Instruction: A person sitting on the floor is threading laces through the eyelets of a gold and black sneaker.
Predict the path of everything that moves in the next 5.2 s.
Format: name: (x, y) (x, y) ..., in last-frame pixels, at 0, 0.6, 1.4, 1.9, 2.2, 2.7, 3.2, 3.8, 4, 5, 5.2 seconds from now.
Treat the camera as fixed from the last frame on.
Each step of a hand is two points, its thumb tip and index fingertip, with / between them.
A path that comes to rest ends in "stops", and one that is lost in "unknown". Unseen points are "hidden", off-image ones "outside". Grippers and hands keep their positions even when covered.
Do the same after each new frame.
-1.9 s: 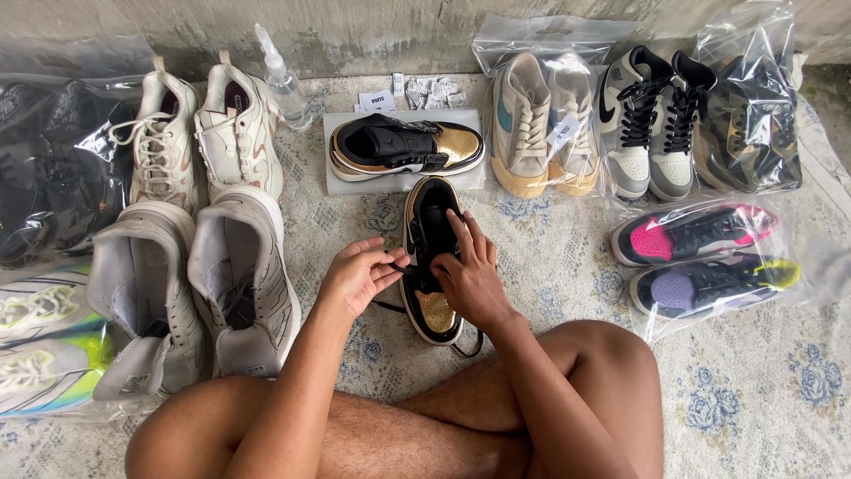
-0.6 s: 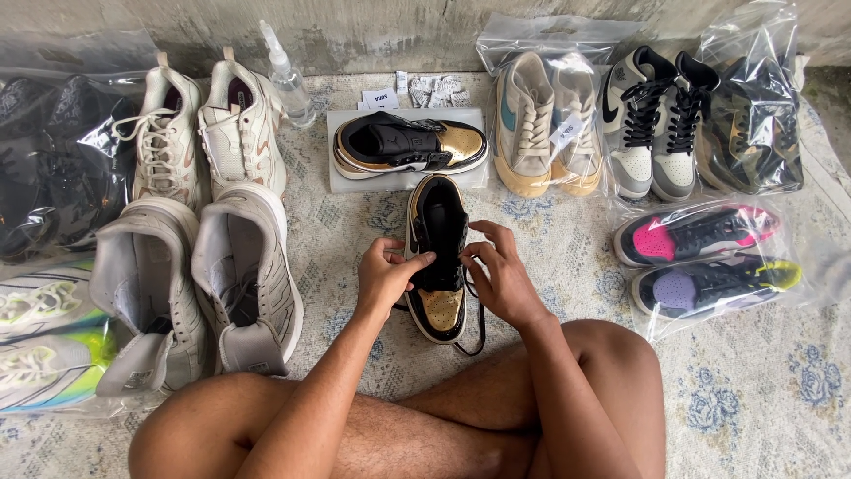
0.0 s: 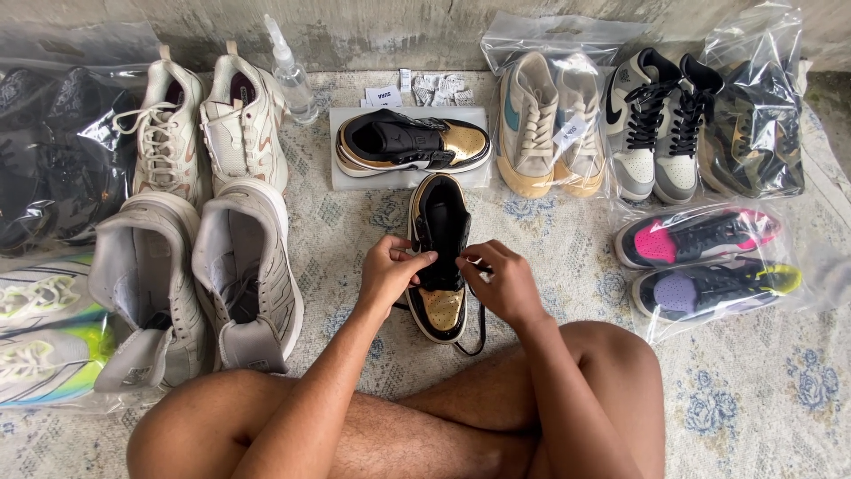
gold and black sneaker: (437, 257) (437, 259) (437, 258) (443, 261) (461, 236) (468, 215) (458, 261) (454, 263) (453, 254) stops
black shoelace: (455, 282) (448, 279) (454, 278) (471, 291) stops
left hand: (432, 255)/(409, 249) (412, 278)/(413, 264) (436, 247)/(405, 247) (421, 253)/(423, 266) (430, 254)/(435, 250) (426, 259)/(433, 250) (466, 275)/(410, 194) (468, 283)/(414, 198) (468, 280)/(418, 210) (407, 267)/(421, 224) (427, 255)/(431, 200)
right hand: (460, 261)/(463, 254) (449, 268)/(449, 267) (447, 275)/(448, 270) (449, 254)/(483, 220) (453, 267)/(517, 191) (455, 278)/(522, 186) (494, 270)/(487, 230) (506, 290)/(492, 267) (475, 262)/(468, 225) (444, 267)/(504, 195) (454, 276)/(495, 201)

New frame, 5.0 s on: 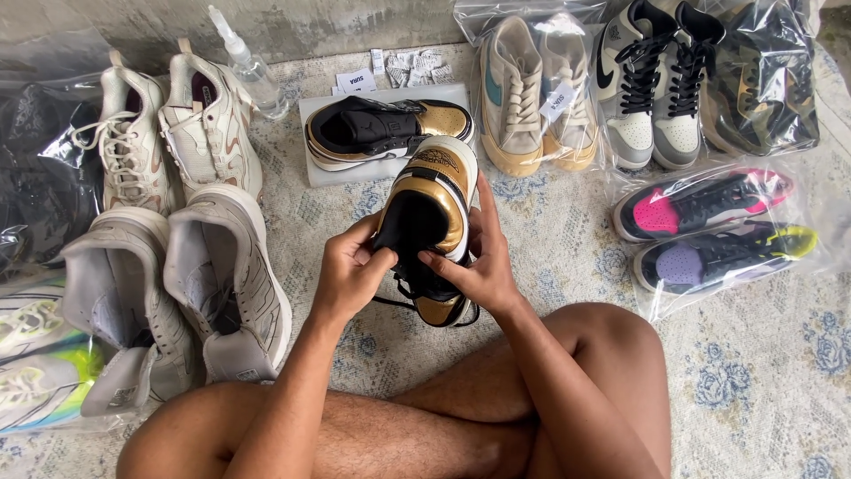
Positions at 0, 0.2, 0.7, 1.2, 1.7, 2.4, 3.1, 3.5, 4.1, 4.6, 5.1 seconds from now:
gold and black sneaker: (429, 232) (430, 238) (426, 241) (420, 241) (418, 256) (421, 270) stops
black shoelace: (432, 294) (432, 294) (432, 294) (432, 294) (432, 294) (432, 294) (432, 294) (426, 286) (415, 300) stops
left hand: (384, 261)/(395, 215) (400, 250)/(395, 192) (424, 237)/(416, 238) (423, 262)/(433, 261) (427, 265)/(425, 248) (417, 240)/(424, 239) (414, 224)/(405, 202) (400, 299)/(395, 296) (392, 266)/(390, 269) (402, 285)/(405, 265) (410, 285)/(400, 283)
right hand: (423, 257)/(482, 175) (435, 266)/(473, 182) (431, 273)/(463, 184) (428, 274)/(427, 223) (435, 266)/(431, 246) (440, 249)/(425, 236) (441, 238)/(427, 229) (441, 234)/(446, 225) (429, 285)/(433, 284) (431, 281)/(432, 277) (429, 280)/(430, 276)

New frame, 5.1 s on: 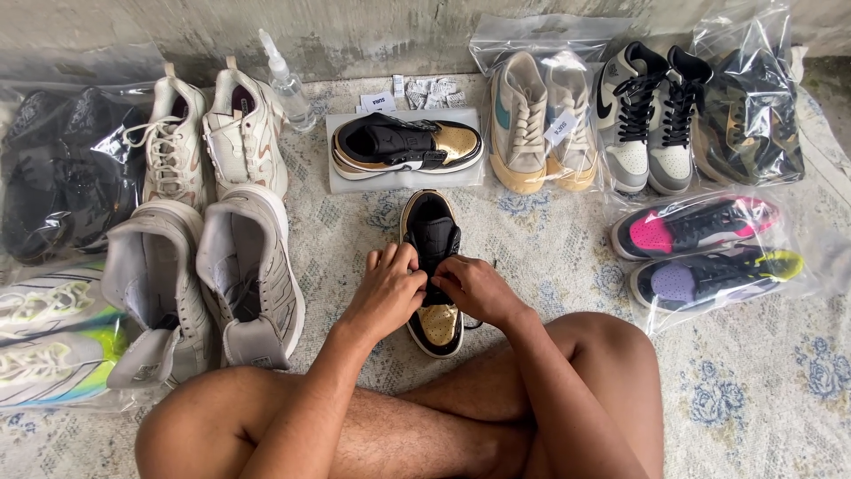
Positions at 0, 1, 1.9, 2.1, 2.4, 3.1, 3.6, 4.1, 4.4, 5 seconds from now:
left hand: (420, 292)/(411, 289) (417, 282)/(409, 286) (415, 289)/(410, 292) (416, 292)/(413, 290) (417, 290)/(412, 291) (425, 300)/(423, 282) (416, 300)/(420, 273) (421, 303)/(420, 282) (440, 300)/(420, 288) (425, 291)/(420, 284)
right hand: (439, 283)/(440, 281) (448, 277)/(445, 278) (436, 288)/(436, 283) (437, 289)/(443, 281) (439, 291)/(446, 288) (469, 290)/(469, 285) (433, 292)/(437, 290) (439, 287)/(448, 291) (442, 291)/(450, 294) (451, 287)/(455, 291)

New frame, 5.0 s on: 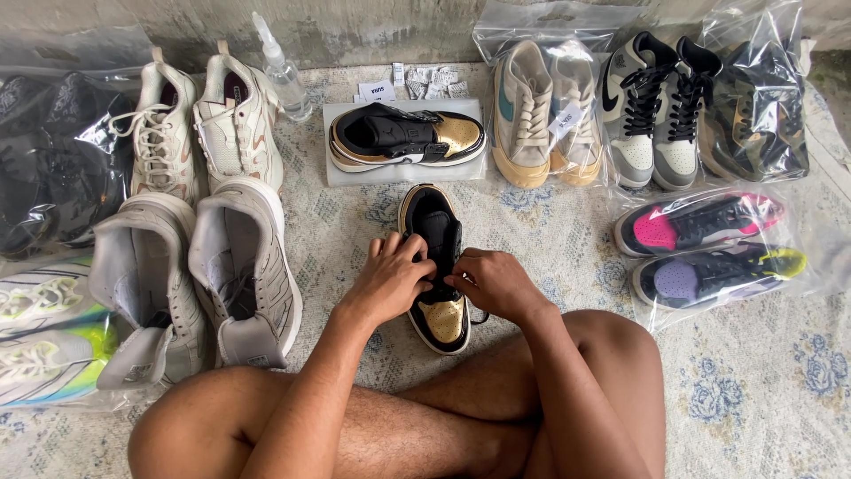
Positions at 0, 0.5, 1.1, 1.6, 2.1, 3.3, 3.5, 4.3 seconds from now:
black shoelace: (445, 283) (452, 283) (456, 278) (456, 267) (413, 263) (438, 281) (445, 278) (443, 275)
left hand: (427, 282)/(422, 275) (425, 283)/(422, 279) (434, 296)/(425, 288) (405, 282)/(393, 299) (264, 239)/(291, 287) (418, 278)/(417, 293) (418, 264)/(423, 280) (401, 247)/(420, 255)
right hand: (455, 279)/(459, 284) (456, 279)/(465, 281) (461, 272)/(470, 290) (522, 233)/(534, 265) (509, 241)/(529, 274) (463, 268)/(476, 282) (476, 252)/(487, 275) (504, 250)/(484, 259)

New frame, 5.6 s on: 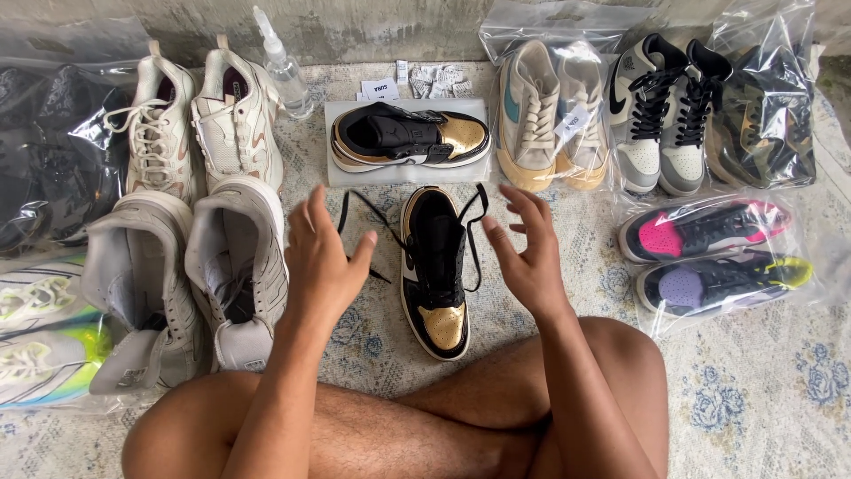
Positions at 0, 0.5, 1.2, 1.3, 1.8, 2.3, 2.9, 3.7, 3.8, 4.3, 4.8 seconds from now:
black shoelace: (436, 275) (444, 276) (439, 275) (438, 275) (443, 272) (439, 267) (443, 265) stops
left hand: (368, 229)/(319, 187) (431, 290)/(433, 271) (427, 274)/(420, 281) (427, 269)/(422, 281) (442, 265)/(432, 277) (425, 249)/(420, 243) (440, 289)/(436, 287) (446, 268)/(443, 282) (438, 263)/(440, 275) (429, 246)/(424, 266) (435, 242)/(432, 246)
right hand: (483, 218)/(500, 187) (447, 294)/(453, 278) (447, 277)/(445, 273) (444, 280)/(441, 275) (438, 281)/(441, 281) (444, 270)/(444, 268) (447, 263)/(448, 264) (449, 290)/(437, 261) (456, 288)/(437, 256) (451, 264)/(446, 252) (439, 275)/(445, 264)

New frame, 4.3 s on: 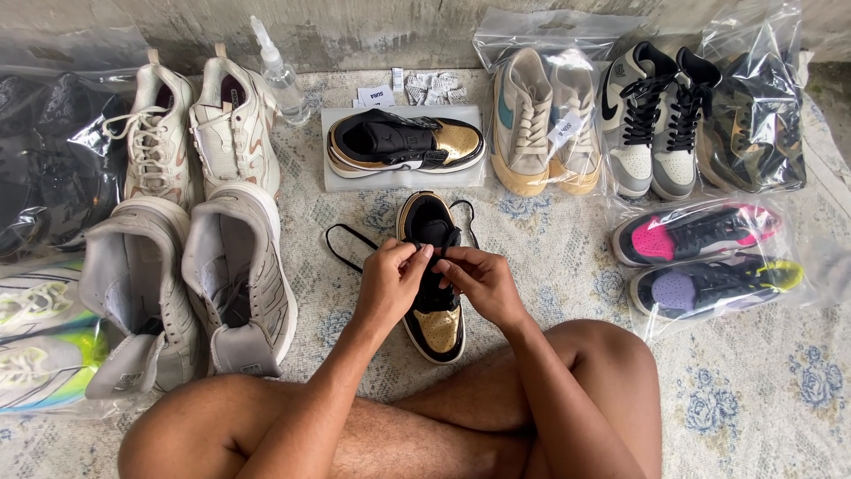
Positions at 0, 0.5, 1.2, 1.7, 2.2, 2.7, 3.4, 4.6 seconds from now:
black shoelace: (435, 257) (437, 263) (430, 273) (434, 271) (436, 269) (439, 268) (444, 259) (427, 284)
left hand: (425, 249)/(419, 269) (430, 245)/(427, 250) (418, 286)/(420, 266) (422, 288)/(427, 284) (417, 289)/(424, 283) (432, 285)/(437, 285) (443, 259)/(448, 263) (407, 306)/(407, 305)
right hand: (446, 267)/(441, 255) (434, 278)/(440, 267) (438, 280)/(438, 268) (441, 277)/(444, 264) (446, 268)/(445, 259) (445, 269)/(447, 250) (447, 261)/(443, 259) (440, 295)/(431, 286)

